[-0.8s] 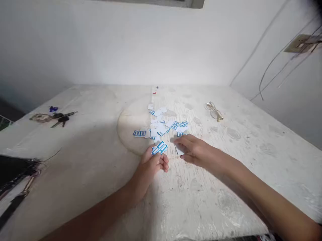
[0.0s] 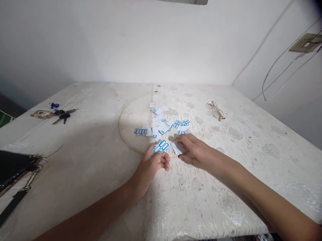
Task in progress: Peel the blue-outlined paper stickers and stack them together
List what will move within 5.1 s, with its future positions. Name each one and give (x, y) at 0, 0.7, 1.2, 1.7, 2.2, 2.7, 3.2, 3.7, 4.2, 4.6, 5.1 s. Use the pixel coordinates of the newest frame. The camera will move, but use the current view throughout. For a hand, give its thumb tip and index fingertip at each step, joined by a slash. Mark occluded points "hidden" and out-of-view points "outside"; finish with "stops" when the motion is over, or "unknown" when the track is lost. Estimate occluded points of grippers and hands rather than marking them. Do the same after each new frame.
stack of blue-outlined stickers: (162, 147) (162, 146) (161, 146) (167, 154) (166, 153) (170, 159) (171, 151) (169, 149) (170, 149) (170, 148) (168, 146)
blue-outlined sticker strip: (183, 133) (183, 133) (183, 133) (183, 133) (183, 133) (183, 133) (183, 133) (183, 133) (183, 133) (184, 133) (176, 136)
left hand: (166, 150)/(165, 148) (166, 151)/(165, 148) (165, 150)/(164, 147) (178, 158)/(175, 153) (172, 159)/(172, 153) (175, 165)/(175, 158) (168, 154)/(171, 151) (165, 152)/(162, 152) (165, 152)/(163, 154) (162, 151)/(164, 152) (161, 149)/(163, 146)
right hand: (183, 156)/(174, 143) (179, 151)/(169, 149) (179, 148)/(170, 143) (177, 145)/(175, 143) (176, 148)/(175, 147) (176, 155)/(170, 157) (177, 151)/(170, 148) (175, 149)/(167, 148) (175, 151)/(166, 147) (185, 137)/(180, 133) (183, 138)/(179, 135)

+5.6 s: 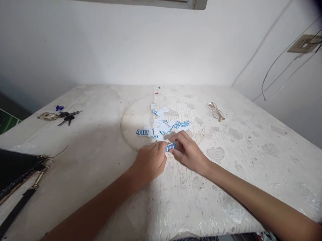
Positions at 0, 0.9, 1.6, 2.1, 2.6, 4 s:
stack of blue-outlined stickers: (170, 147) (169, 146) (164, 142) (143, 122) (148, 125) (175, 159)
small bunch of blue-outlined stickers: (170, 128) (170, 128) (170, 128) (166, 129) (166, 130) (189, 156)
left hand: (161, 152)/(166, 148) (164, 149)/(165, 143) (157, 143)/(158, 145) (141, 126)/(142, 130) (144, 129)/(145, 132) (176, 159)/(179, 163)
right hand: (174, 149)/(170, 144) (172, 148)/(165, 144) (172, 135)/(168, 134) (170, 132)/(158, 128) (166, 134)/(162, 124) (185, 149)/(181, 151)

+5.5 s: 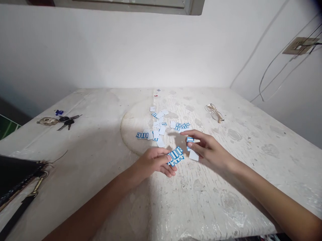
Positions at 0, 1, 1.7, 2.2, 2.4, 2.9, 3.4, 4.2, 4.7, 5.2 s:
stack of blue-outlined stickers: (176, 156) (174, 150) (182, 162) (177, 159) (176, 149) (172, 148) (175, 149) (160, 138) stops
small bunch of blue-outlined stickers: (192, 147) (179, 161) hidden hidden hidden hidden hidden hidden hidden hidden
bunch of blue-outlined stickers: (183, 127) (183, 127) (183, 127) (183, 127) (183, 127) (183, 127) (180, 127) (173, 143) (173, 145) (170, 149)
left hand: (176, 155)/(178, 161) (178, 154)/(177, 151) (180, 163)/(182, 169) (175, 157)/(178, 160) (169, 153)/(173, 151) (169, 150)/(169, 151) (170, 151)/(171, 152) (159, 141)/(158, 139) stops
right hand: (188, 144)/(180, 137) (177, 152)/(181, 154) (189, 151)/(184, 152) (189, 153)/(179, 155) (180, 153)/(173, 145) (178, 149)/(169, 143) (184, 133)/(179, 124) (179, 143)/(174, 133) (182, 149)/(171, 136) (181, 151)/(169, 139)

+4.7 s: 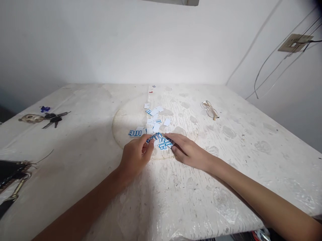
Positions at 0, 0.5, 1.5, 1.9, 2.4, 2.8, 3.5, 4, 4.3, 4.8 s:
stack of blue-outlined stickers: (153, 138) (152, 136) (147, 131) (152, 136) (156, 140) (161, 150) (162, 148) (165, 156) (165, 157) (166, 152)
bunch of blue-outlined stickers: (166, 143) (162, 148) (164, 151) (174, 133) (177, 128) (174, 137) (173, 142) hidden hidden hidden
left hand: (153, 141)/(152, 139) (152, 140)/(151, 138) (147, 134)/(148, 137) (153, 139)/(153, 141) (157, 141)/(154, 149) (162, 151)/(160, 158) (166, 153)/(167, 156) (170, 159)/(172, 160) (171, 160)/(170, 165) (169, 158)/(169, 161)
right hand: (175, 148)/(164, 134) (174, 150)/(162, 137) (166, 150)/(157, 137) (175, 130)/(176, 121) (178, 129)/(179, 120) (174, 137)/(174, 129) (172, 144)/(169, 137) (171, 153)/(165, 152) (171, 156)/(166, 158) (175, 147)/(174, 148)

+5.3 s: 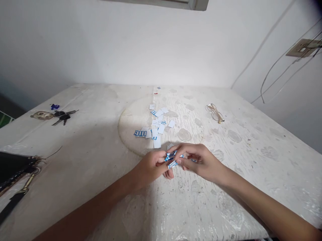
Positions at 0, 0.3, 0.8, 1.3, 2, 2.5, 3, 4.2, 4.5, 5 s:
stack of blue-outlined stickers: (171, 159) (171, 156) (173, 153) (171, 152) (172, 153) (168, 144) (172, 152) (181, 168) stops
left hand: (176, 163)/(177, 166) (176, 161)/(176, 165) (175, 159)/(176, 163) (176, 157)/(177, 161) (176, 160)/(177, 163) (169, 150)/(168, 158) (173, 158)/(172, 165) (173, 172)/(172, 174) stops
right hand: (178, 159)/(176, 164) (179, 157)/(177, 160) (182, 148)/(181, 150) (178, 150)/(178, 149) (179, 153)/(176, 148) (195, 159)/(191, 156) (195, 153)/(193, 147) (184, 174)/(172, 156) (184, 148)/(178, 144) (178, 153)/(166, 144)

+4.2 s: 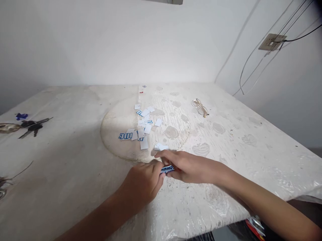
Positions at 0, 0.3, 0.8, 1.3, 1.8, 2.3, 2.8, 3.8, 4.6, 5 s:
stack of blue-outlined stickers: (168, 169) (168, 169) (168, 170) (162, 172) (164, 172) (167, 172) (167, 172) (166, 172) (156, 155) (155, 159)
white-backed sticker piece: (161, 147) (161, 147) (158, 154) (164, 173) hidden hidden hidden hidden hidden hidden
blue-outlined sticker sheets: hidden hidden hidden hidden hidden (146, 130) (146, 130) (143, 125) (172, 149) (170, 161)
left hand: (160, 173)/(160, 175) (161, 172)/(160, 174) (162, 172)/(160, 173) (161, 180)/(155, 177) (162, 176)/(159, 171) (164, 177)/(161, 175) (164, 177)/(161, 175) (162, 177)/(161, 173) (159, 157)/(158, 162) (162, 162)/(165, 165)
right hand: (170, 174)/(157, 158) (170, 148)/(164, 144) (164, 154)/(152, 146) (171, 167)/(165, 174) (172, 174)/(160, 167) (171, 179)/(160, 173) (162, 133)/(156, 131) (145, 124)/(145, 125) (177, 147)/(174, 150) (174, 161)/(170, 165)

